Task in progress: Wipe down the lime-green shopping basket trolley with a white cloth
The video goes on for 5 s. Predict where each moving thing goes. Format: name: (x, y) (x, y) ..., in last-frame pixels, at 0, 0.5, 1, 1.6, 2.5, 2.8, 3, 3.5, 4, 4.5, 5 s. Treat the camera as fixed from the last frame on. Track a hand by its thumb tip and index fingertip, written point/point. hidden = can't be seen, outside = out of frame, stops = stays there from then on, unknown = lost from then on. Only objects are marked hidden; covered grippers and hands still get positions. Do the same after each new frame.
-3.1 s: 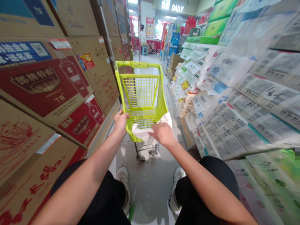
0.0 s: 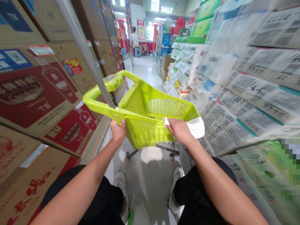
lime-green shopping trolley: (145, 115) (150, 116) (151, 116) (148, 113) (149, 114) (149, 113) (150, 113) (151, 113) (149, 112) (146, 113) (150, 113)
white cloth: (191, 127) (187, 129) (189, 125) (176, 123) (158, 123) (161, 122) (158, 124) (166, 123) (152, 122) (171, 125) (149, 124)
left hand: (125, 118)/(124, 120) (132, 124)/(129, 128) (133, 123)/(131, 123) (134, 119)/(132, 123) (135, 119)/(134, 121) (136, 119)/(134, 120) (136, 119)/(134, 120) (136, 119)/(134, 122) (134, 120)/(132, 123) (128, 119)/(128, 121) (134, 122)/(132, 125)
right hand: (166, 125)/(167, 125) (161, 124)/(162, 123) (166, 124)/(170, 122) (163, 122)/(162, 113) (165, 119)/(166, 110) (171, 122)/(173, 113) (167, 130)/(173, 116) (167, 118)/(170, 118) (155, 119)/(158, 115) (175, 119)/(177, 120) (154, 118)/(155, 116)

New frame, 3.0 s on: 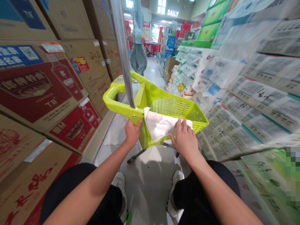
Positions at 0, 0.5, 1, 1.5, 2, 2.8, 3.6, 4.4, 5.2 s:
white cloth: (163, 125) (170, 125) (157, 123) (175, 127) (155, 125) (156, 124) (156, 124) (169, 125) (175, 125)
left hand: (141, 119)/(139, 121) (141, 120)/(138, 123) (140, 120)/(137, 123) (134, 119)/(132, 120) (139, 122)/(137, 125) (143, 123)/(138, 128) (142, 121)/(138, 125) (142, 118)/(138, 123) (139, 117)/(133, 121)
right hand: (172, 132)/(179, 118) (172, 120)/(175, 120) (161, 121)/(164, 117) (180, 121)/(182, 122) (160, 120)/(161, 118) (159, 120)/(161, 116) (158, 122)/(163, 116) (170, 122)/(174, 117) (180, 122)/(183, 120)

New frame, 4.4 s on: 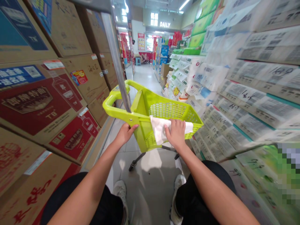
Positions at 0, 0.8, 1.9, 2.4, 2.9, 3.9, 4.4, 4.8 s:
white cloth: (165, 129) (171, 129) (164, 130) (166, 130) (171, 133) (169, 133) (164, 134) (165, 133)
left hand: (138, 124)/(135, 129) (135, 123)/(130, 127) (135, 125)/(124, 124) unknown
right hand: (165, 126)/(169, 120) (175, 126)/(178, 123) (186, 121)/(187, 123) (190, 122)/(190, 124) (186, 129)/(185, 130) (190, 128)/(187, 130) (182, 122)/(183, 127) (189, 119)/(188, 118)

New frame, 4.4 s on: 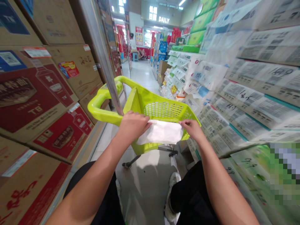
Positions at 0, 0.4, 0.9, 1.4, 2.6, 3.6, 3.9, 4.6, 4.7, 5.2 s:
white cloth: (161, 133) (162, 132) (161, 133) (157, 132) (156, 129) (163, 132) (153, 131) (160, 130) (153, 131) (173, 128)
left hand: (150, 124)/(144, 124) (150, 125)/(144, 124) (151, 124)/(147, 121) (110, 109)/(94, 101) (127, 116)/(126, 114) (128, 120)/(125, 119) (126, 117)/(124, 117) (128, 120)/(124, 120) (132, 121)/(127, 120) (120, 116)/(118, 115)
right hand: (180, 121)/(180, 126) (186, 118)/(185, 117) (180, 120)/(180, 122) (153, 126)/(154, 124) (150, 120)/(146, 119) (158, 120)/(156, 125) (148, 123)/(150, 125) (155, 121)/(154, 124) (149, 121)/(147, 123) (167, 122)/(169, 125)

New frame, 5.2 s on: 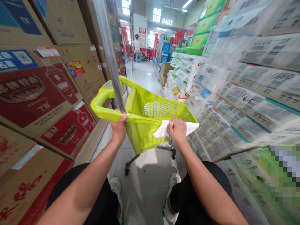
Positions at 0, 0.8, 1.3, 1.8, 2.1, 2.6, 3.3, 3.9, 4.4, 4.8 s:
white cloth: (174, 128) (156, 130) (175, 128) (154, 129) (172, 126) (168, 127) (176, 128) (155, 129) (173, 129) (155, 129)
left hand: (125, 114)/(123, 114) (139, 120)/(135, 119) (122, 111)/(121, 111) (131, 115)/(130, 115) (124, 107)/(124, 108) (133, 114)/(131, 115) (123, 109)/(124, 111) (127, 113)/(124, 112) (123, 111)/(121, 109) (130, 115)/(128, 113)
right hand: (170, 122)/(171, 125) (152, 127)/(152, 119) (172, 125)/(171, 122) (143, 128)/(147, 116) (167, 122)/(170, 119) (156, 123)/(159, 118) (175, 122)/(176, 124) (149, 125)/(150, 117) (167, 123)/(168, 122) (146, 121)/(147, 118)

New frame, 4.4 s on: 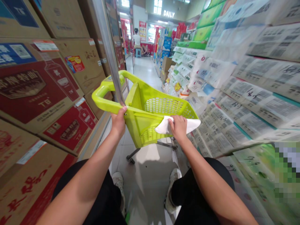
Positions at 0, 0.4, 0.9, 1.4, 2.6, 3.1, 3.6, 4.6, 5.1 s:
white cloth: (174, 125) (157, 125) (168, 125) (162, 125) (163, 126) (172, 127) (174, 127) (176, 126) (151, 126)
left hand: (124, 107)/(123, 105) (132, 111)/(130, 109) (124, 108)/(123, 107) unknown
right hand: (169, 119)/(169, 118) (148, 117)/(149, 114) (161, 119)/(168, 122) (153, 118)/(160, 121) (151, 119)/(153, 121) (164, 122)/(169, 124) (165, 122)/(165, 122) (167, 121)/(169, 121) (145, 122)/(148, 118)

